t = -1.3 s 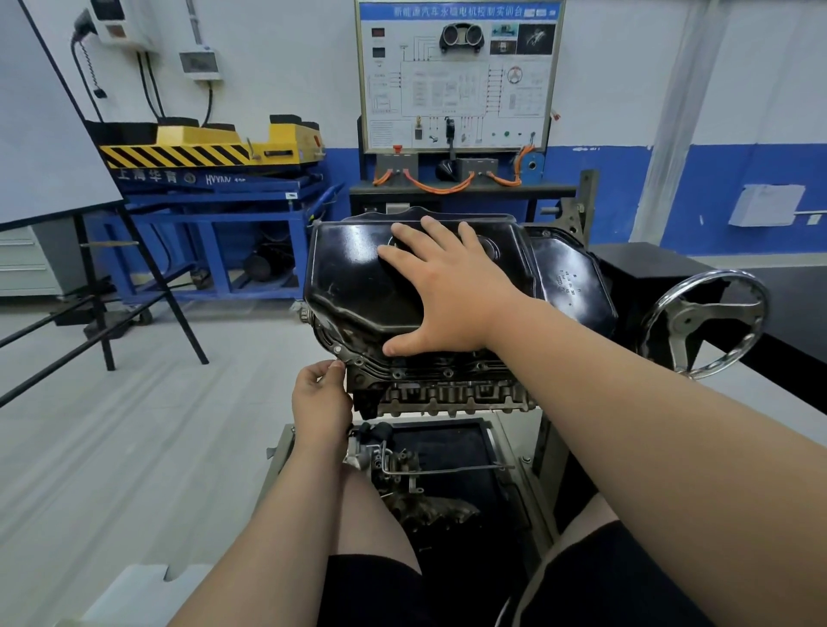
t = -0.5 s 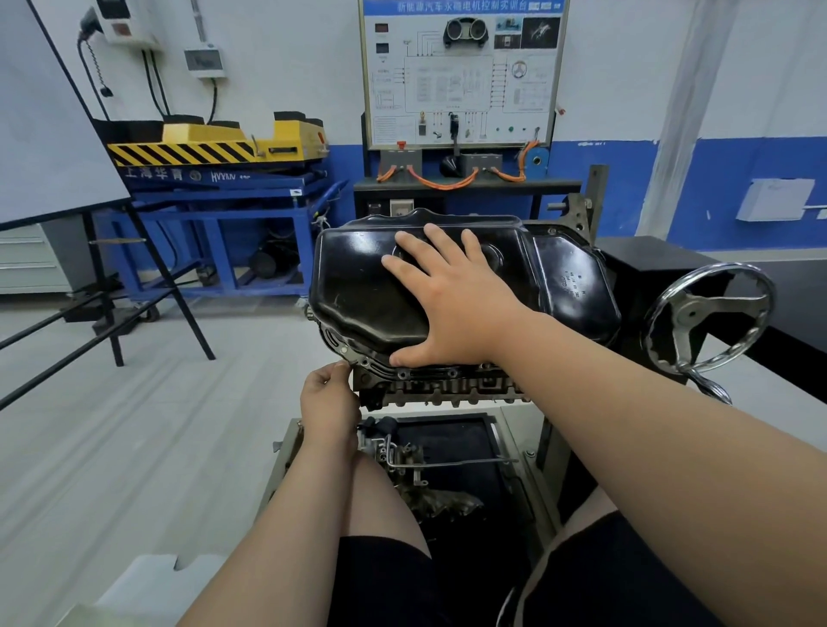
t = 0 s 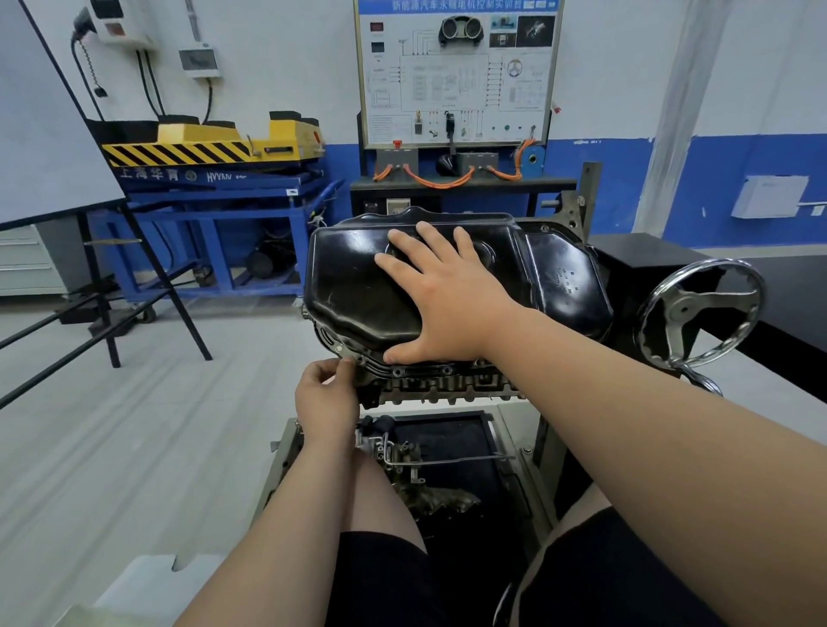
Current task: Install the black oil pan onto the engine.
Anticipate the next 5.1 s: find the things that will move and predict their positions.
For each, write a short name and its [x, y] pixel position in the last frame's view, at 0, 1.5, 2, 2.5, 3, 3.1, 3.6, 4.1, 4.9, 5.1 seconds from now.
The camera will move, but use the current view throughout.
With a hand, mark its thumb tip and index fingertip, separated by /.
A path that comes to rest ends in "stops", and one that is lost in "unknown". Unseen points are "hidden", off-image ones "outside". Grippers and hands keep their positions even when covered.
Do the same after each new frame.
single silver bolt: [346, 361] [361, 354] stops
left hand: [344, 358]/[345, 367] [362, 355]/[362, 358] [365, 350]/[371, 363] [362, 364]/[369, 362] [363, 363]/[371, 362] [364, 360]/[364, 362] [364, 357]/[363, 362] [363, 355]/[361, 364] [364, 360]/[367, 363] [366, 360]/[368, 364]

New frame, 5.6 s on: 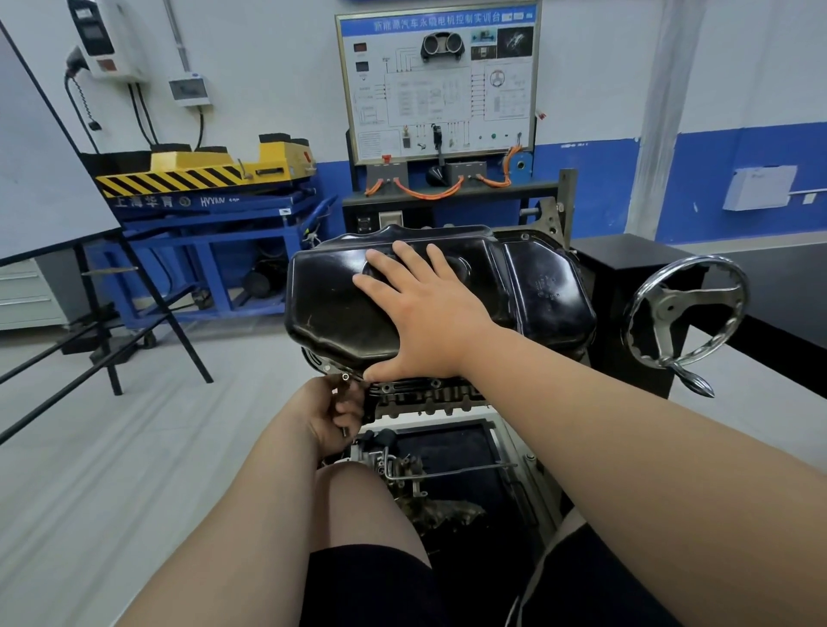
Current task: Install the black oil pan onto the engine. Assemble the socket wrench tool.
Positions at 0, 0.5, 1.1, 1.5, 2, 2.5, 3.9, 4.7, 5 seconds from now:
left hand: [353, 380]/[363, 384] [352, 381]/[354, 383] [396, 420]/[387, 408] [486, 413]/[515, 417] outside outside outside outside outside
right hand: [361, 370]/[357, 269] [363, 371]/[357, 269] [365, 371]/[358, 271] [429, 327]/[430, 264] outside outside outside outside outside

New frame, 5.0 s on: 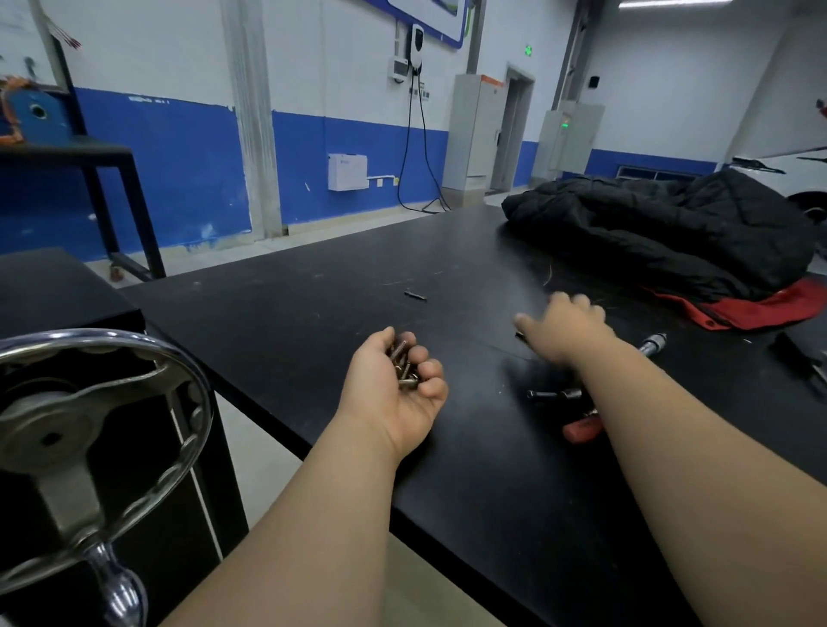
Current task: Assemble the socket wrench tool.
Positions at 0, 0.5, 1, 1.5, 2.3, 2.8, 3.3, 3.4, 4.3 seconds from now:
chrome extension bar: [615, 398] [615, 398] [615, 398] [615, 398] [615, 398] [615, 398] [615, 398] [615, 398] [564, 396]
handful of bolts: [403, 365] [415, 369] [410, 369] [410, 369] [421, 375] [415, 374] [394, 372] [403, 373] [409, 375]
left hand: [399, 332]/[413, 345] [389, 328]/[426, 339] [401, 324]/[420, 343] [399, 321]/[421, 343] [416, 319]/[423, 347] [402, 322]/[428, 341] [418, 360]/[437, 365] [425, 359]/[445, 365] [436, 342]/[432, 376]
right hand: [520, 317]/[553, 306] [515, 343]/[516, 344] [496, 361]/[498, 351] [543, 391]/[571, 395] [579, 311]/[586, 305] [482, 325]/[473, 323] [635, 365]/[623, 368] [639, 369]/[626, 380] [588, 395]/[581, 402]

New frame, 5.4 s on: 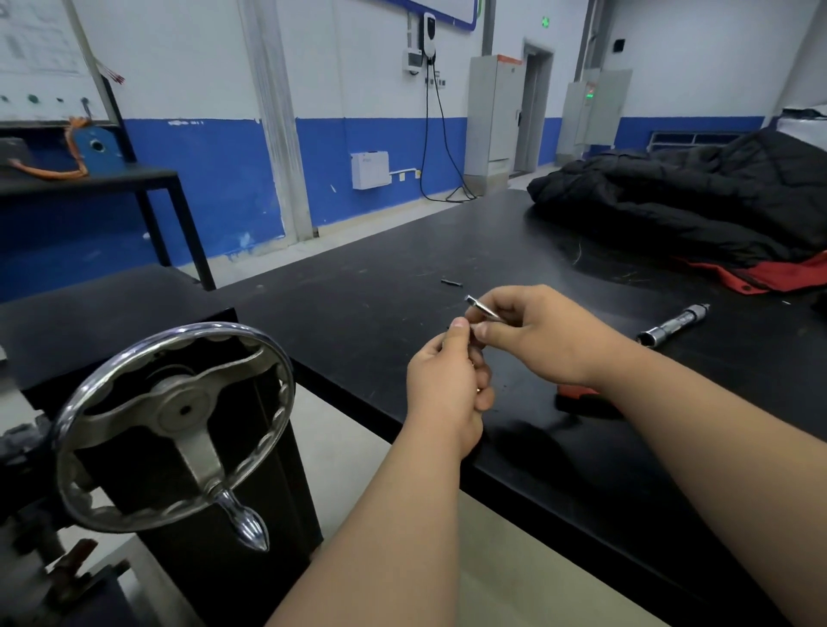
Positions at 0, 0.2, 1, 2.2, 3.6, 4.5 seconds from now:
red-handled ratchet wrench: [581, 392] [581, 392] [581, 392] [581, 392] [628, 406] [583, 336]
chrome extension bar: [488, 312] [484, 332] [477, 339] [553, 349] [499, 330] [492, 331]
hex bit socket: [470, 332] [446, 335] [447, 332] [452, 339] [414, 351] [407, 350]
handful of bolts: [457, 366] [456, 369] [436, 348] [438, 350] [442, 379] [436, 376]
left hand: [460, 323]/[479, 336] [433, 324]/[454, 339] [453, 325]/[466, 343] [464, 329]/[465, 345] [411, 334]/[437, 337] [406, 338]/[431, 336]
right hand: [472, 325]/[466, 327] [490, 323]/[502, 347] [495, 342]/[506, 361] [495, 336]/[510, 353] [595, 406]/[607, 394] [548, 335]/[552, 342]

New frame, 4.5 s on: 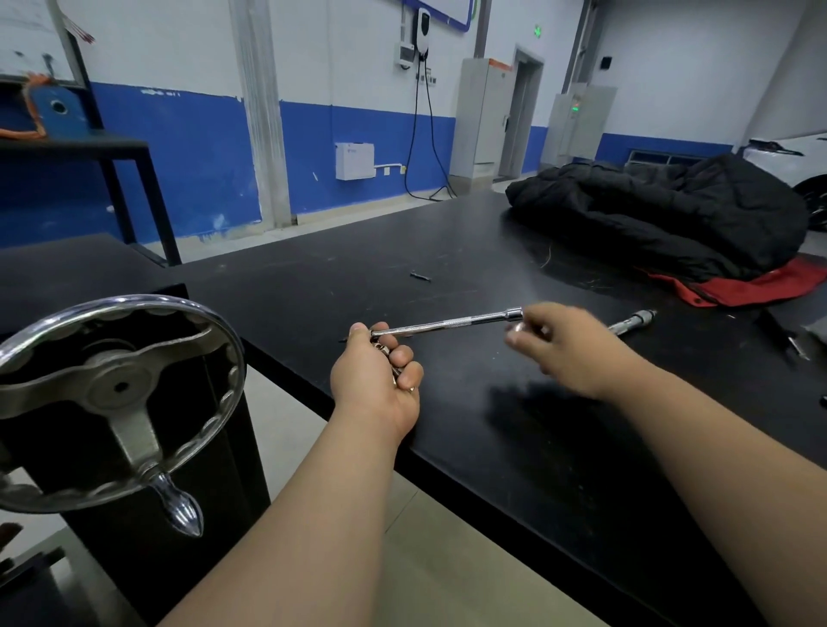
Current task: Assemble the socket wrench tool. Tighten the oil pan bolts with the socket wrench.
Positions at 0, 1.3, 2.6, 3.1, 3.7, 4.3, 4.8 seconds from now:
chrome extension bar: [448, 323] [73, 625] hidden hidden hidden hidden hidden
hex bit socket: [359, 336] outside outside outside outside outside hidden
handful of bolts: [392, 366] outside outside outside outside outside hidden
left hand: [364, 326]/[389, 325] outside/[2, 613] outside outside outside outside unknown

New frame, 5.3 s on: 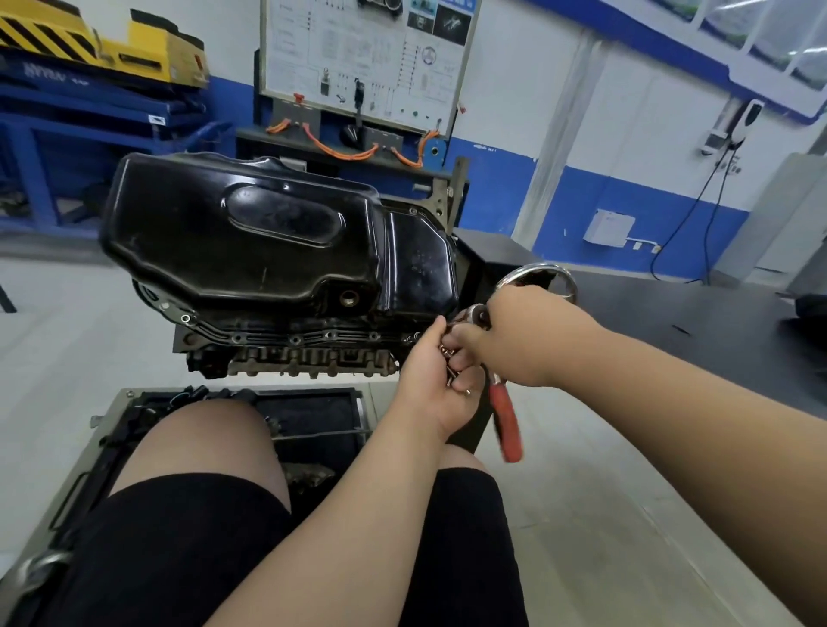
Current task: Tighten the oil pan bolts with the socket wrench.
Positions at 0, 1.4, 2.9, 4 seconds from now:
red-handled ratchet wrench: [498, 390] [505, 251] [474, 326] [518, 392]
right hand: [448, 324]/[489, 350] [485, 320]/[463, 300] [452, 330]/[436, 262] [457, 342]/[451, 266]

